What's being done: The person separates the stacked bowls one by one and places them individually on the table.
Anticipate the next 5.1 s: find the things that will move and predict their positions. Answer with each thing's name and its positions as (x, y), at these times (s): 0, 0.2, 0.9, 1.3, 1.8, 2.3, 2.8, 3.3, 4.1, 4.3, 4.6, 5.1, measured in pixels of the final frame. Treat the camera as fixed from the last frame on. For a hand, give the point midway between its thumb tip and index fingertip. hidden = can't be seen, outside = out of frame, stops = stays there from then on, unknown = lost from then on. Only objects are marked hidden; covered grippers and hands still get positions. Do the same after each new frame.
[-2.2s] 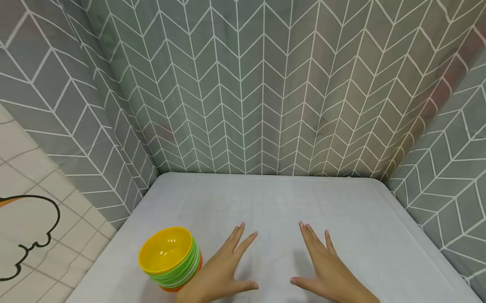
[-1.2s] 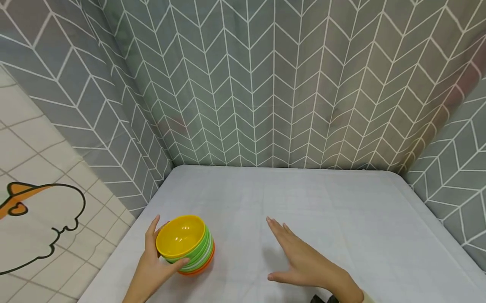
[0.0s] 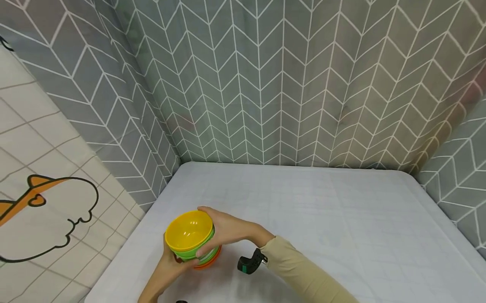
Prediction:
yellow plastic bowl: (189, 231) (189, 230) (189, 230) (190, 230) (206, 208) (264, 202) (273, 212) (275, 213) (278, 206) stops
right hand: (193, 230) (192, 230) (193, 228) (192, 228) (208, 208) (266, 203) (278, 214) (281, 216) (258, 199) (241, 203) (219, 213) (200, 227)

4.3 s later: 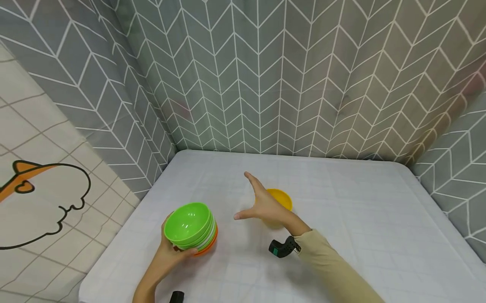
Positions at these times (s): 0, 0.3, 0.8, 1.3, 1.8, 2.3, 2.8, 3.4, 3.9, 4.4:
green plastic bowl: (188, 223) (188, 223) (188, 223) (187, 223) (187, 223) (187, 222) (188, 215) (231, 198) (266, 219) (272, 239)
right hand: (237, 194) (216, 204) (196, 217) (188, 224) (189, 224) (188, 225) (187, 217) (231, 202) (266, 221) (274, 243)

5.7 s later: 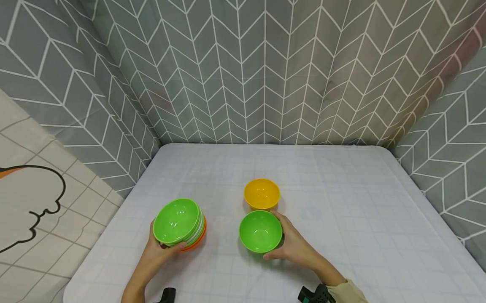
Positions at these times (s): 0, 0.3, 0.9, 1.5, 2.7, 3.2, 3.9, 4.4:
green plastic bowl: (176, 221) (176, 221) (176, 221) (176, 221) (172, 222) (174, 222) (171, 219) (196, 199)
right hand: (265, 235) (266, 234) (274, 233) (241, 207) (176, 224) (175, 225) (173, 221) (200, 202)

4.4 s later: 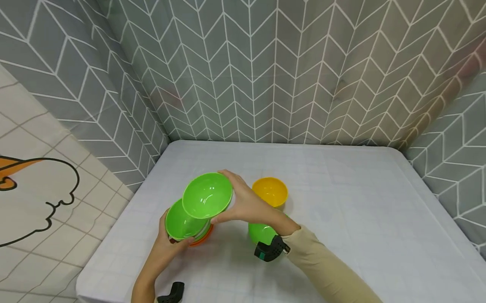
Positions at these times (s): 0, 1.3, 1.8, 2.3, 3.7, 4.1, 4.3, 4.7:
green plastic bowl: (207, 195) (309, 190) stops
right hand: (209, 198) (314, 193) (314, 197) (315, 200) (239, 188) (207, 201) (197, 207) (189, 215)

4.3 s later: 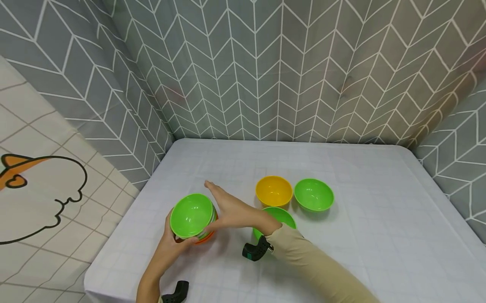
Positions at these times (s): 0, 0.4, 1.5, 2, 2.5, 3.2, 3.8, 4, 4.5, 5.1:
green plastic bowl: (192, 215) (191, 216) (191, 216) (191, 216) (198, 204) (244, 203) (284, 208) (293, 211) (315, 220) (324, 231)
right hand: (201, 206) (193, 214) (191, 221) (191, 220) (199, 207) (249, 203) (289, 210) (298, 213) (321, 223) (330, 236)

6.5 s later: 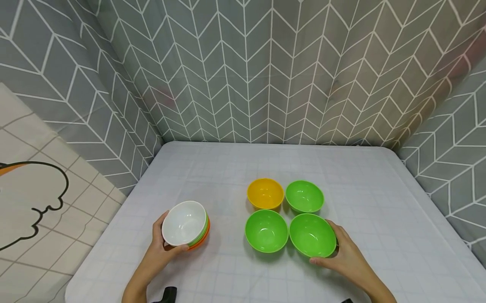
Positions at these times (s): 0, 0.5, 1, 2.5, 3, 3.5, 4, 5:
white plastic bowl: (185, 223) (185, 223) (185, 223) (185, 223) (184, 223) (186, 222) (187, 220) (249, 186)
right hand: (318, 241) (324, 237) (305, 216) (191, 223) (185, 229) (186, 229) (187, 224) (245, 192)

